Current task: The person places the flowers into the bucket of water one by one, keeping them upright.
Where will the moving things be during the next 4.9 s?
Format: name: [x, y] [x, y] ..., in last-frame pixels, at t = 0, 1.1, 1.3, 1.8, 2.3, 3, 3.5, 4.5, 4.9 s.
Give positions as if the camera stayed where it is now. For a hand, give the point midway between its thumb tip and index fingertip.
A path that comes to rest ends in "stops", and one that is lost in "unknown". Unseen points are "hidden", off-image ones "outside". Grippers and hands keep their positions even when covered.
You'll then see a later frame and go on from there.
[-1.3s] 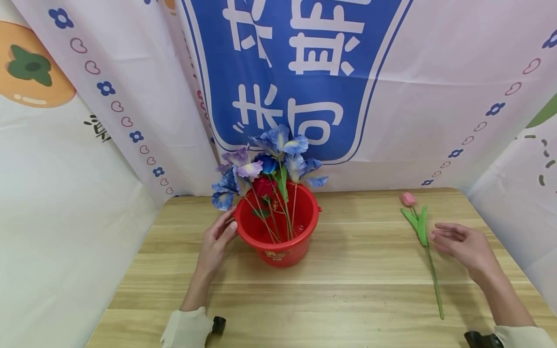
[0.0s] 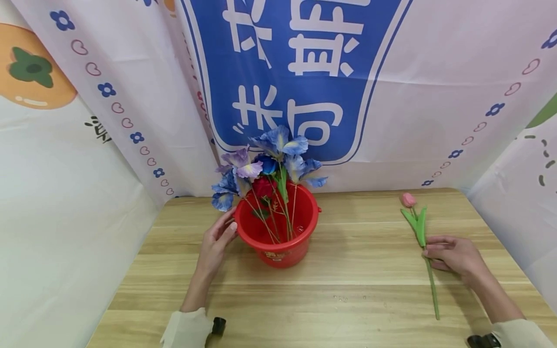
pink tulip with green leaves: [425, 247] [409, 233] [402, 228] [379, 217] [353, 203] [326, 187] [306, 174] [277, 165] [273, 176]
right hand: [416, 246] [402, 232] [395, 227] [373, 217] [347, 206] [320, 187] [299, 174] [270, 164] [267, 176]

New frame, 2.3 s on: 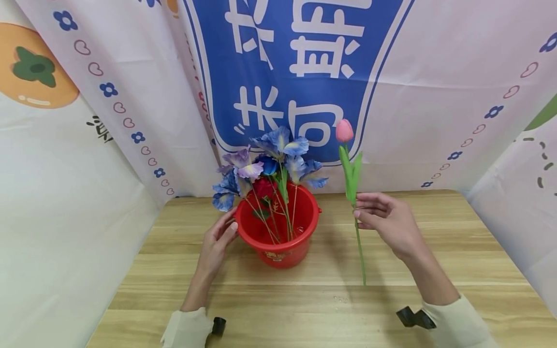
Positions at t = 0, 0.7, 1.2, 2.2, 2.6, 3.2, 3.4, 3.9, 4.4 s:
pink tulip with green leaves: [353, 204] [327, 188] [307, 174] [278, 166] [273, 177] [269, 196] [265, 201] [260, 207] [261, 207]
right hand: [347, 206] [320, 188] [300, 174] [271, 164] [268, 177] [263, 199] [260, 204] [256, 205] [278, 199]

